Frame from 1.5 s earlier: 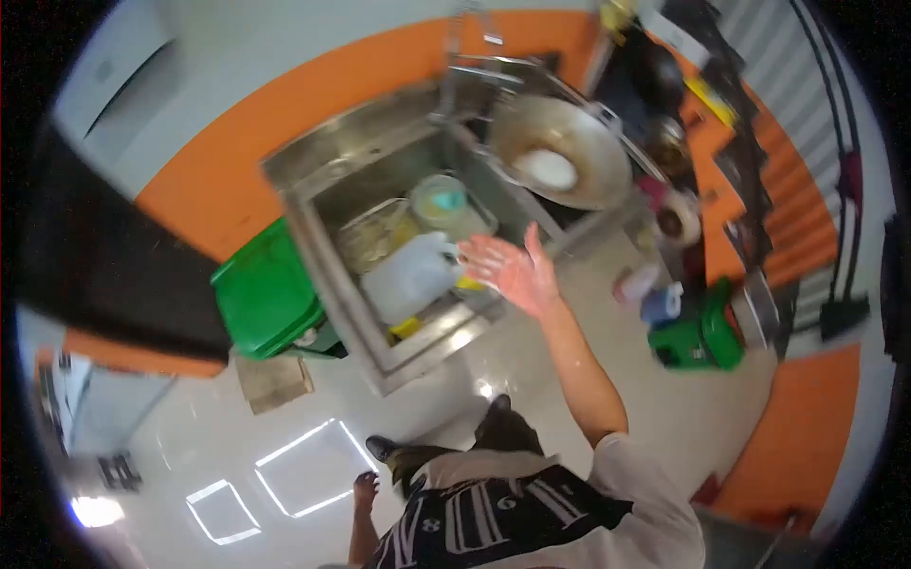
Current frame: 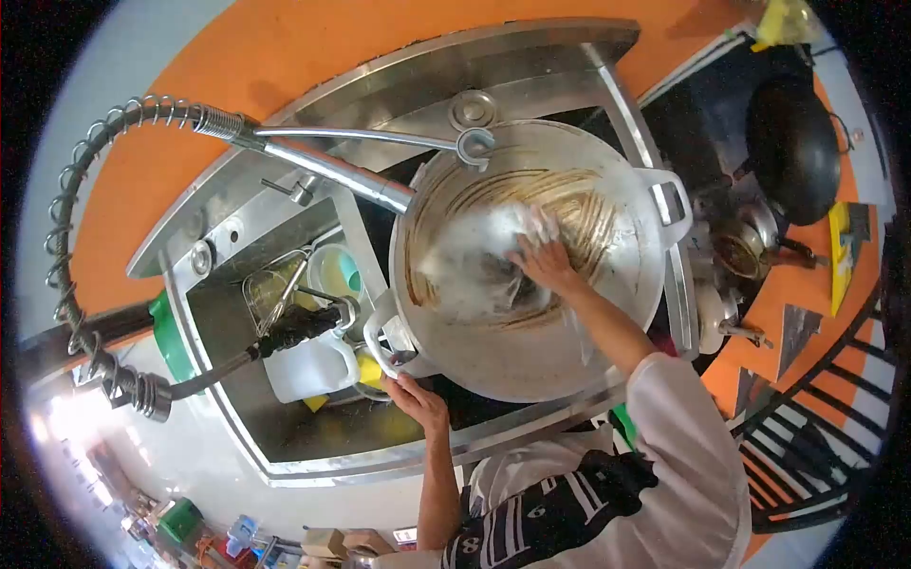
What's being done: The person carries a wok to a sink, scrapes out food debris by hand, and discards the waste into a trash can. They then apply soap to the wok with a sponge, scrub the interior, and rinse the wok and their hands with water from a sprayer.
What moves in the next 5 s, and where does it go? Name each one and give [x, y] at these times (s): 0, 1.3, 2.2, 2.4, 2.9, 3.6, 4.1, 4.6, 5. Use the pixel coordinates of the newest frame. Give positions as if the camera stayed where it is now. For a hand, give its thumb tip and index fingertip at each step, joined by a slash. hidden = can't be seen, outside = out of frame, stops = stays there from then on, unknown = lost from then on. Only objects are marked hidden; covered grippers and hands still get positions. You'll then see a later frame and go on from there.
right hand: [506, 257]/[507, 234] [520, 287]/[518, 252] [513, 296]/[509, 265] [476, 248]/[474, 215] [485, 273]/[477, 249] [534, 275]/[531, 246] [555, 256]/[562, 238] [535, 248]/[534, 219] [575, 256]/[560, 226]

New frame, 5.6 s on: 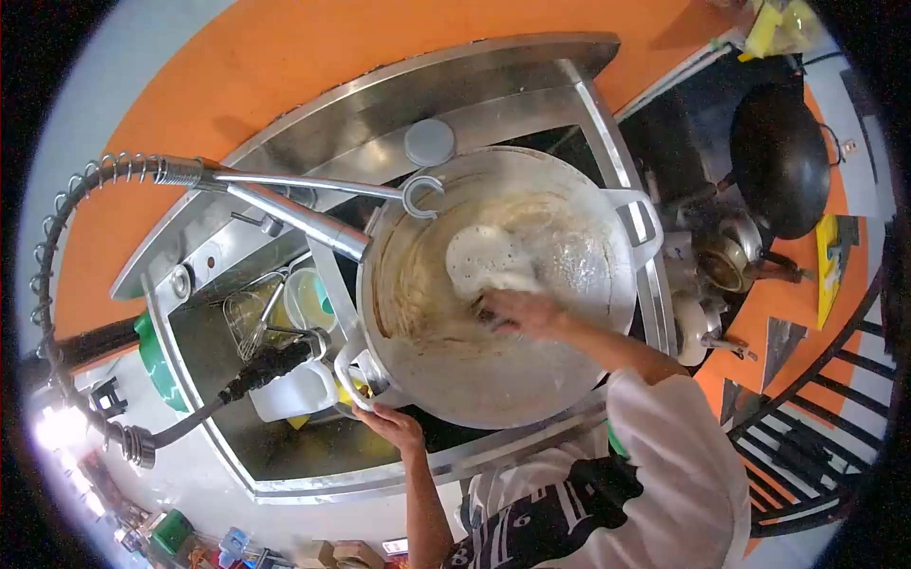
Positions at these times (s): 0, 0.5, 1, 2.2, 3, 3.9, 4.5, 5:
large aluminium wok: [497, 287] [491, 287] [484, 292] [491, 289] [492, 290] [496, 292] [495, 291] [488, 305]
right hand: [504, 325]/[488, 297] [433, 357]/[414, 329] [410, 224]/[433, 192] [473, 272]/[476, 247] [364, 286]/[380, 248] [464, 317]/[475, 292] [487, 254]/[482, 224] [523, 391]/[509, 364]

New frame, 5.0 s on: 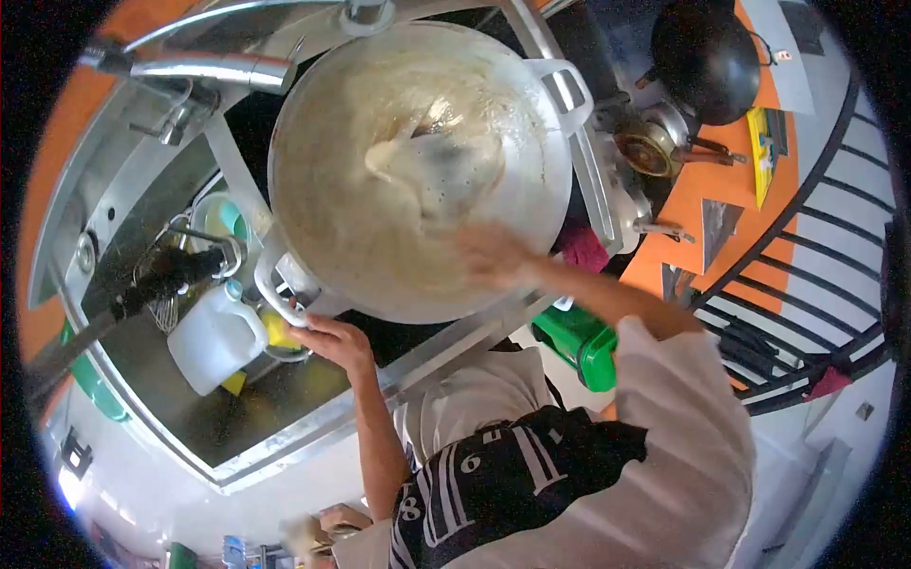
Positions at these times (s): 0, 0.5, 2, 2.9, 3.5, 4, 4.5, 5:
right hand: [469, 274]/[448, 245] [359, 270]/[364, 235] [495, 206]/[480, 173] [381, 165]/[374, 131] [445, 145]/[426, 119] [437, 135]/[428, 102] [426, 34]/[462, 6] [400, 94]/[415, 60]

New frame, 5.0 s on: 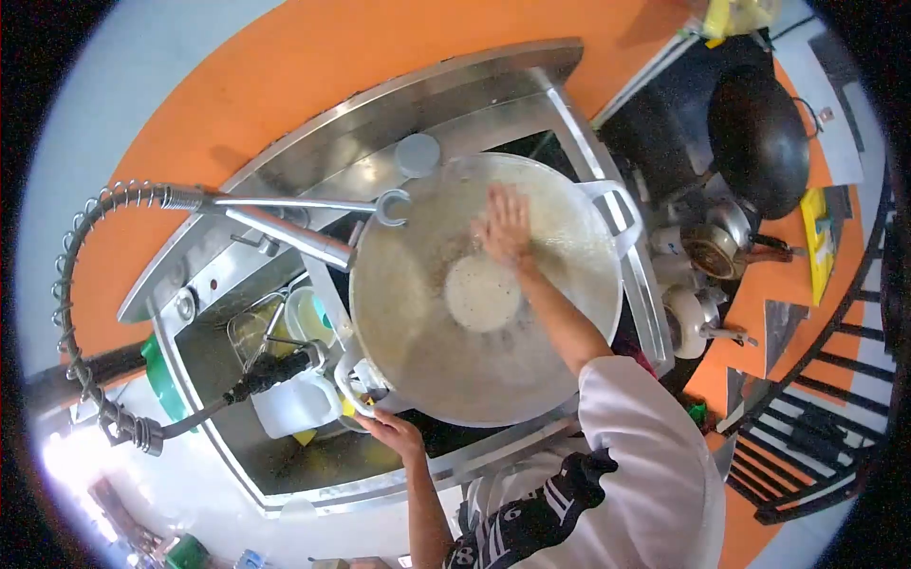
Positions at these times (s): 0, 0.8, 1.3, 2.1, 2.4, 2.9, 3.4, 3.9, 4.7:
black-handled sprayer nozzle on hose: [276, 370] [276, 370] [276, 370] [280, 349] [279, 329] [246, 288] [259, 285] [227, 339] [291, 303]
left hand: [375, 410]/[354, 405] [374, 408]/[361, 398] [374, 410]/[353, 407] [242, 318]/[265, 331] [226, 305]/[255, 313] [238, 253]/[226, 232] [249, 260]/[240, 227] [203, 306]/[197, 292] [263, 265]/[301, 286]
right hand: [465, 227]/[477, 194] [423, 209]/[432, 181] [354, 340]/[338, 308] [405, 326]/[404, 288] [352, 345]/[338, 313] [349, 303]/[347, 271] [356, 320]/[352, 284] [358, 324]/[360, 287] [364, 277]/[355, 239]

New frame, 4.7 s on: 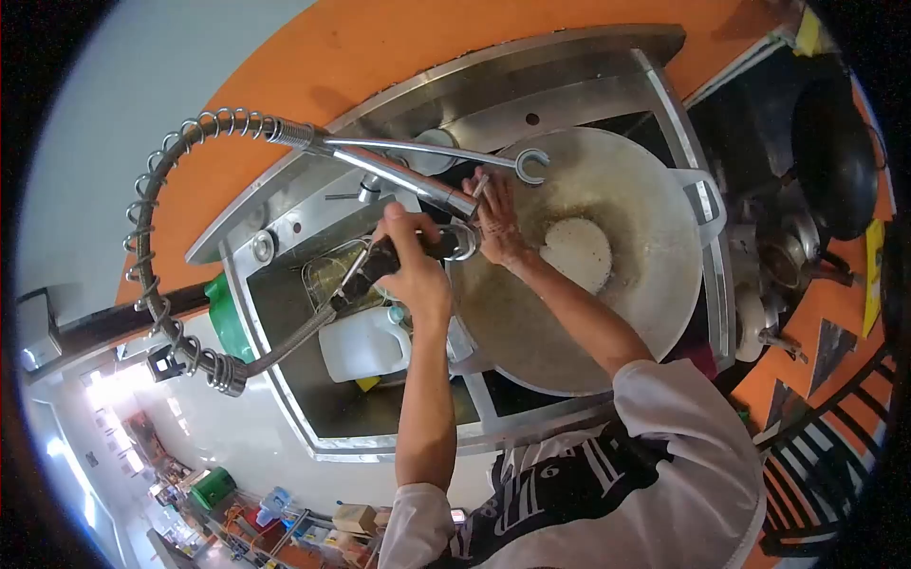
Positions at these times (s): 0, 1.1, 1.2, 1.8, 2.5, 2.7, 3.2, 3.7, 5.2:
black-handled sprayer nozzle on hose: [408, 249] [471, 212] [469, 205] [451, 256] [496, 199] [501, 197] [562, 209] [612, 179] [536, 245]
left hand: [389, 208]/[424, 233] [501, 196]/[493, 198] [497, 191]/[489, 200] [448, 250]/[450, 250] [535, 173]/[527, 178] [542, 178]/[530, 180] [608, 201]/[586, 208] [647, 148]/[632, 170] [543, 202]/[557, 237]
right hand: [463, 232]/[459, 193] [484, 214]/[485, 173] [494, 194]/[501, 153] [463, 250]/[454, 219] [538, 160]/[547, 130] [530, 162]/[544, 132] [588, 150]/[601, 125] [580, 179]/[583, 149] [565, 238]/[554, 252]

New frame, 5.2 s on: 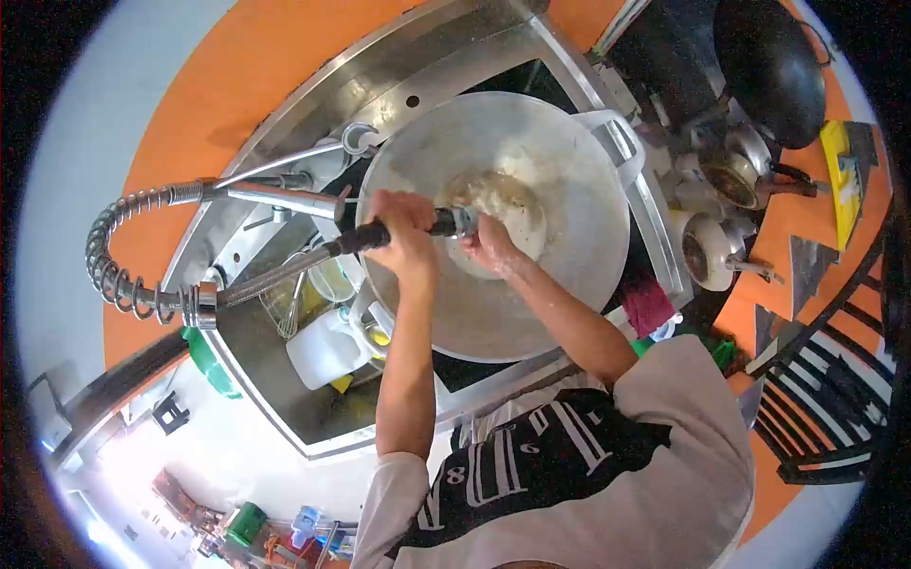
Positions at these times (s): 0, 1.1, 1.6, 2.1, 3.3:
black-handled sprayer nozzle on hose: [406, 226] [358, 315] [350, 313] [363, 316] [429, 273]
left hand: [381, 189]/[408, 216] [345, 287]/[363, 304] [336, 286]/[352, 301] [342, 289]/[365, 309] [394, 230]/[415, 259]
right hand: [465, 208]/[457, 223] [421, 301]/[414, 266] [370, 273]/[371, 237] [461, 325]/[448, 295] [559, 229]/[549, 199]

